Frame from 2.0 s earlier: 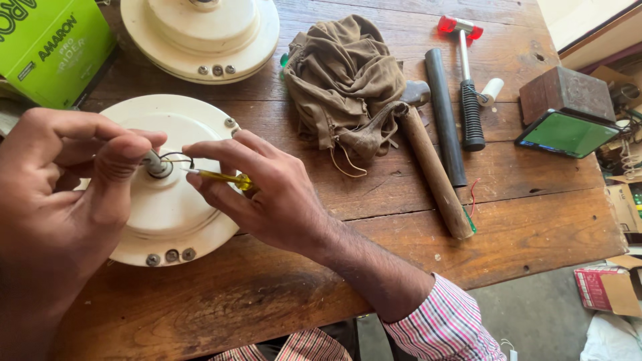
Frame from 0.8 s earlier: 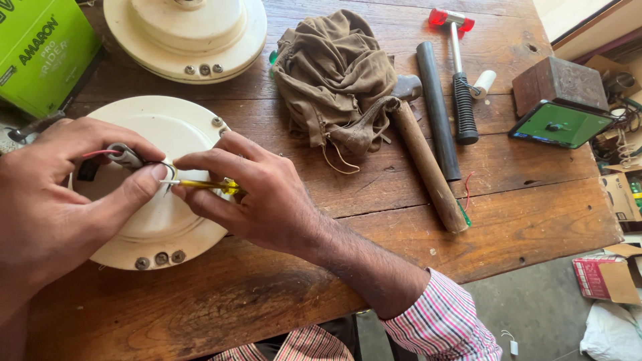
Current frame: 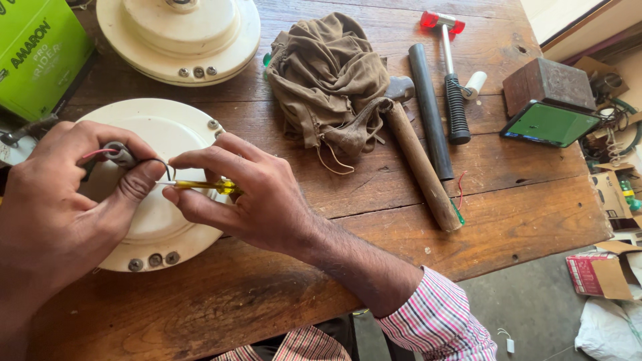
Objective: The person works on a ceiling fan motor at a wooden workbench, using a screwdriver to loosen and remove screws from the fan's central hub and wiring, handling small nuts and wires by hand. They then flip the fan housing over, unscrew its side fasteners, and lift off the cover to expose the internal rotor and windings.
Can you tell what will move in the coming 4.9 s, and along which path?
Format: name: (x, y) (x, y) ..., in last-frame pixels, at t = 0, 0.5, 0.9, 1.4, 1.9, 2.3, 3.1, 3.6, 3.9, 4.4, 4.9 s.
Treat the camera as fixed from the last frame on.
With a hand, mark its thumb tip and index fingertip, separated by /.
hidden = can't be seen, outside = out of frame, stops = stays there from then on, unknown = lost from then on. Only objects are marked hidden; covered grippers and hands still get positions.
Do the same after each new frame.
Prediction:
yellow tester screwdriver: (204, 186) (93, 198) (90, 187) (105, 176) (126, 159) (222, 126) (338, 145) (377, 117) (394, 121) (406, 117) (406, 117)
cream ceiling fan motor with wires: (148, 186) (53, 196) (56, 187) (74, 177) (96, 176) (204, 153) (310, 137) (341, 134) (352, 131) (364, 128) (376, 132)
left hand: (161, 168)/(149, 151) (52, 177)/(42, 157) (65, 180)/(53, 154) (85, 169)/(71, 146) (105, 162)/(95, 137) (211, 139)/(208, 124) (315, 108)/(314, 89) (358, 132)/(359, 99) (371, 121)/(370, 100) (379, 104)/(375, 101) (383, 96)/(376, 94)
right hand: (174, 202)/(183, 167) (56, 214)/(59, 173) (62, 197)/(65, 167) (95, 183)/(98, 162) (106, 162)/(116, 151) (208, 134)/(215, 123) (321, 150)/(326, 126) (362, 117)/(359, 114) (377, 115)/(380, 105) (388, 108)/(393, 99) (396, 113)/(395, 106)

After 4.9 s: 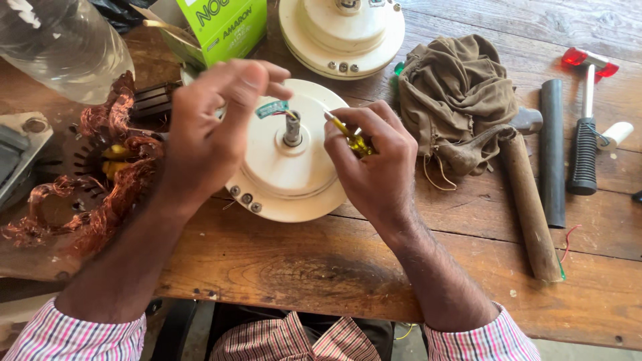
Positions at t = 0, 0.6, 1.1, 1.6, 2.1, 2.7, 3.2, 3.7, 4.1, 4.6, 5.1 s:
yellow tester screwdriver: (351, 136) (382, 150) (362, 182) (344, 246) (305, 238) (344, 244) (396, 266) (443, 258) (473, 244) (514, 194) (573, 191)
cream ceiling fan motor with wires: (289, 150) (302, 163) (277, 181) (239, 193) (239, 193) (228, 218) (267, 235) (306, 225) (361, 211) (389, 199) (410, 198)
metal ring nut: hidden hidden (282, 155) (269, 209) (311, 216) (344, 221) (388, 220) (436, 219) (477, 217) stops
left hand: (260, 78)/(284, 81) (314, 170)/(302, 142) (293, 177)/(275, 149) (259, 222)/(252, 219) (218, 228)/(177, 203) (219, 233)/(201, 204) (265, 255)/(267, 223) (320, 237)/(326, 210) (396, 219)/(409, 191) (447, 200)/(442, 186) (470, 197)/(474, 182)
right hand: (334, 125)/(334, 113) (366, 140)/(370, 127) (342, 170)/(350, 156) (298, 227)/(302, 198) (260, 212)/(266, 197) (331, 247)/(339, 213) (378, 233)/(392, 207) (418, 229)/(443, 206) (449, 215)/(470, 199) (513, 193)/(522, 172) (563, 196)/(599, 177)

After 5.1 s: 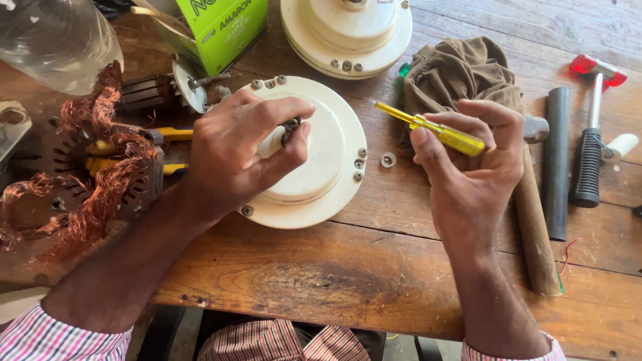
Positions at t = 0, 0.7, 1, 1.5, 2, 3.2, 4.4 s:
yellow tester screwdriver: (431, 127) (449, 168) (449, 170) (434, 160) (424, 170) (400, 155) (347, 184)
cream ceiling fan motor with wires: (291, 151) (317, 163) (323, 166) (323, 161) (336, 160) (303, 156) (269, 172)
small metal screw: (359, 164) (359, 164) (403, 183) (404, 180) (419, 176) (384, 177) (337, 205)
left hand: (307, 129)/(302, 107) (344, 147)/(342, 131) (354, 155)/(353, 137) (366, 152)/(356, 125) (386, 146)/(377, 139) (331, 141)/(326, 126) (283, 165)/(280, 150)
right hand: (421, 134)/(457, 108) (427, 166)/(477, 140) (420, 170)/(477, 146) (448, 133)/(451, 125) (459, 142)/(441, 142) (380, 157)/(410, 127) (357, 185)/(351, 154)

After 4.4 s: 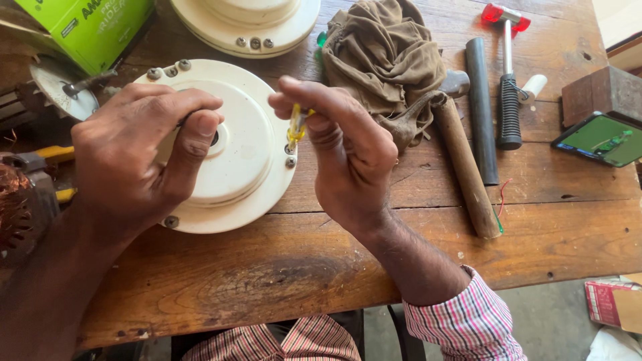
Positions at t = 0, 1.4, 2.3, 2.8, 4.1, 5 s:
yellow tester screwdriver: (297, 124) (374, 141) (376, 135) (349, 135) (319, 171) (419, 159)
cream ceiling fan motor with wires: (209, 146) (274, 169) (277, 170) (251, 172) (233, 195) (292, 171)
small metal screw: (290, 148) (367, 177) (368, 178) (333, 179) (302, 224) hidden
left hand: (212, 116)/(208, 104) (279, 143)/(271, 130) (295, 146)/(282, 125) (254, 150)/(245, 134) (245, 186)/(226, 181) (352, 214)/(341, 206)
right hand: (310, 121)/(295, 88) (364, 147)/(379, 103) (359, 147)/(388, 94) (344, 140)/(362, 101) (326, 164)/(333, 128) (438, 150)/(451, 123)

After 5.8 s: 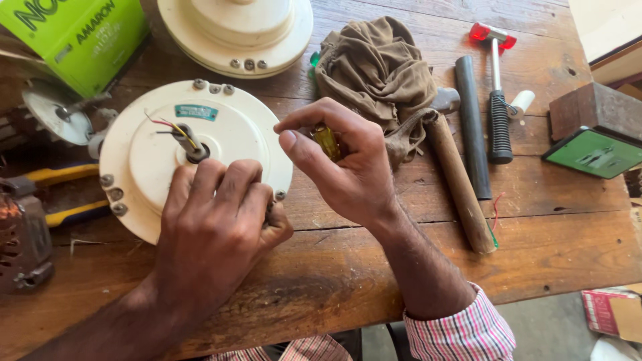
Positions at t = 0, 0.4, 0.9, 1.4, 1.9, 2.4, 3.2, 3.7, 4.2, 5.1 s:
yellow tester screwdriver: (325, 141) (341, 157) (352, 186) (381, 152) (421, 128) (443, 123) (437, 126) (447, 131) (460, 151) hidden
cream ceiling fan motor with wires: (197, 165) (213, 171) (251, 179) (279, 183) (305, 173) (330, 170) (359, 168) (373, 173) (402, 170) (420, 167)
small metal screw: hidden (276, 202) (324, 206) (369, 177) (407, 154) stops
left hand: (273, 213)/(255, 199) (278, 203)/(261, 190) (315, 217)/(304, 204) (290, 162)/(248, 141) (312, 156)/(296, 139) (337, 148)/(330, 137) (372, 150)/(365, 130) (392, 160)/(390, 137) (421, 154)/(424, 134) (429, 151)/(437, 134)
right hand: (287, 136)/(283, 129) (302, 167)/(295, 158) (329, 204)/(321, 206) (363, 162)/(368, 148) (394, 126)/(390, 117) (467, 97)/(459, 93) (418, 121)/(441, 90) (426, 126)/(432, 102) (490, 105)/(463, 109) (508, 102)/(465, 115)

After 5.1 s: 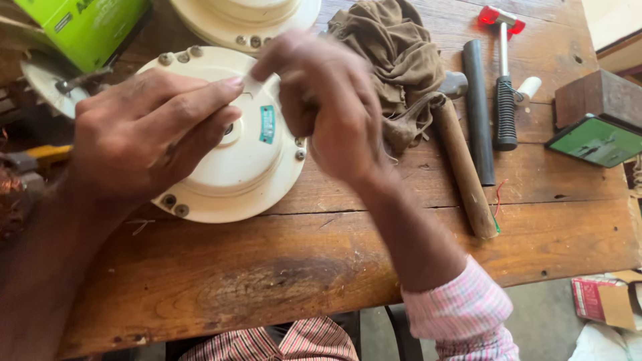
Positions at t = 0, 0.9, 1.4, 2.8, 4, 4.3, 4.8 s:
yellow tester screwdriver: hidden (250, 100) (237, 101) (317, 109) (269, 99) (265, 104) (297, 103)
cream ceiling fan motor with wires: (219, 135) (171, 146) (157, 150) (233, 154) (181, 150) (175, 152) (207, 150)
left hand: (237, 114)/(234, 87) (181, 118)/(173, 87) (170, 119)/(161, 91) (243, 129)/(240, 101) (194, 124)/(186, 93) (188, 124)/(179, 92) (220, 126)/(218, 97)
right hand: (311, 34)/(272, 60) (240, 63)/(228, 40) (211, 83)/(205, 61) (320, 87)/(312, 62) (268, 75)/(260, 41) (253, 76)/(254, 41) (291, 81)/(292, 53)

